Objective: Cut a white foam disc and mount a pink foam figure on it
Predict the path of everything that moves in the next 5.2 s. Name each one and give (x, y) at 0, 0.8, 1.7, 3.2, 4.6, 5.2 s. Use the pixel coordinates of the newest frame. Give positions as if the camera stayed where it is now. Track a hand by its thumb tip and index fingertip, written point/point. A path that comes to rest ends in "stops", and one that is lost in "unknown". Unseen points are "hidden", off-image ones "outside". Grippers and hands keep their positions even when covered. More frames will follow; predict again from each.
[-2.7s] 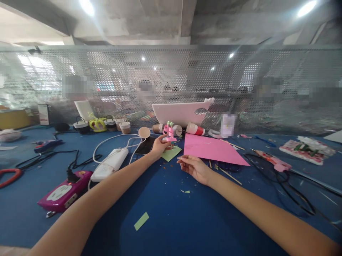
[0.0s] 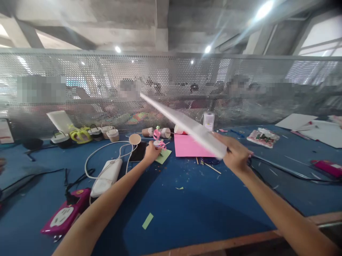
white foam board: (184, 125) (210, 154) (225, 115) (217, 120) (194, 179) (192, 188)
red and white paper cup: (135, 139) (135, 139) (135, 139) (135, 139) hidden (177, 153)
large pink sheet: (190, 146) (190, 146) (202, 146) (197, 147) (212, 143) (212, 143)
right hand: (221, 143)/(213, 138) (243, 181)/(236, 169) (233, 143)/(232, 138) (229, 147)/(229, 138) (216, 153)/(212, 150) (206, 158)/(203, 152)

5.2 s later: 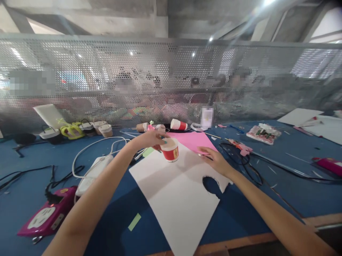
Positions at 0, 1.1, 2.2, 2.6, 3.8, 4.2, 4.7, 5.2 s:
white foam board: (179, 192) (176, 200) (176, 200) (176, 200) (173, 204) (175, 195) stops
red and white paper cup: (170, 150) (173, 162) (158, 159) (152, 157) (151, 142) (145, 133) (138, 122) (174, 152)
large pink sheet: (193, 141) (191, 138) (198, 132) (200, 131) (189, 144) stops
white marker pen: (138, 158) (138, 158) (138, 158) (138, 158) (138, 158) (138, 158) (170, 149) (206, 140)
black marker cap: (132, 163) (132, 163) (132, 163) (132, 163) (132, 163) (132, 163) (165, 150) (202, 136)
left hand: (164, 144)/(170, 139) (172, 156)/(179, 154) unknown
right hand: (200, 156)/(198, 150) (200, 151)/(203, 144) (215, 133)/(209, 132) (228, 129)/(218, 126) (195, 254)/(168, 194) (155, 168)/(153, 162) (137, 154)/(137, 156) (203, 141)/(202, 144)

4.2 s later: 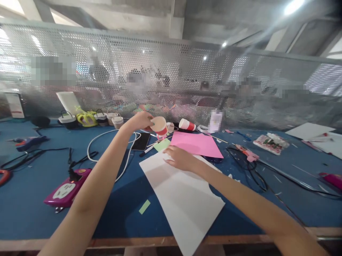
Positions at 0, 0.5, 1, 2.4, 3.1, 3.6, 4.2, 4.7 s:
red and white paper cup: (159, 127) (153, 115) (185, 148) (194, 155) (191, 156) (204, 161) stops
white marker pen: (148, 149) (181, 145) (217, 139) (246, 155) (225, 165) (241, 153) stops
black marker cap: (142, 154) (175, 146) (212, 136) hidden (183, 147) (195, 149) stops
left hand: (153, 127)/(156, 124) (147, 118)/(150, 116) (178, 148)/(179, 148) unknown
right hand: (165, 160)/(163, 155) (147, 146)/(147, 149) (213, 141)/(211, 144) (240, 148)/(232, 161) (216, 153)/(214, 163) (239, 143)/(224, 149) (234, 143)/(228, 145) (230, 147)/(229, 152)

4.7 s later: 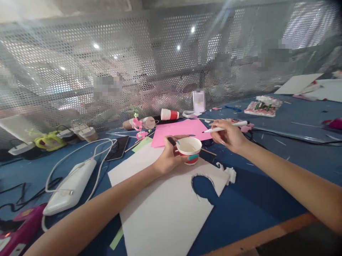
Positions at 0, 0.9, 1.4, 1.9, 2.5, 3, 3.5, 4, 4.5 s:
white marker pen: (226, 127) (233, 123) (228, 134) (230, 139) (229, 147) (223, 167) (227, 171) (222, 171) (220, 173)
black marker cap: (172, 142) (173, 141) (176, 143) stops
left hand: (193, 157)/(184, 139) (189, 155)/(177, 144) (189, 157)/(181, 144) (192, 163)/(184, 147) (191, 161)/(179, 147) stops
right hand: (214, 123)/(215, 130) (225, 116)/(223, 123) (220, 140)/(224, 141) (220, 132)/(223, 145) (214, 141)/(221, 154) (206, 166)/(220, 175) (212, 168)/(225, 177) (210, 168)/(220, 177) (208, 170)/(218, 179)

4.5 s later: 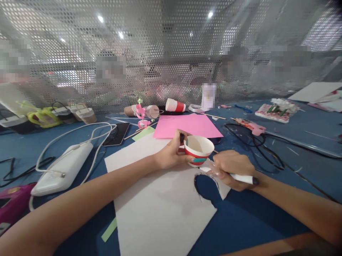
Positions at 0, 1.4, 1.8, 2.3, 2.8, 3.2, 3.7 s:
white marker pen: (231, 176) hidden (227, 155) (225, 147) (224, 142) (223, 139) (221, 137)

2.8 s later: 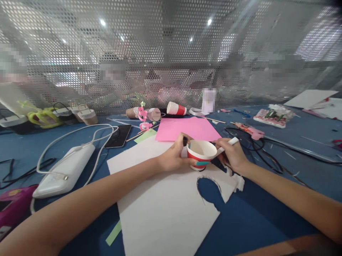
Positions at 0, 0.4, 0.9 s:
right hand: (215, 142)/(219, 151) (213, 141)/(217, 150) (209, 139)/(213, 146)

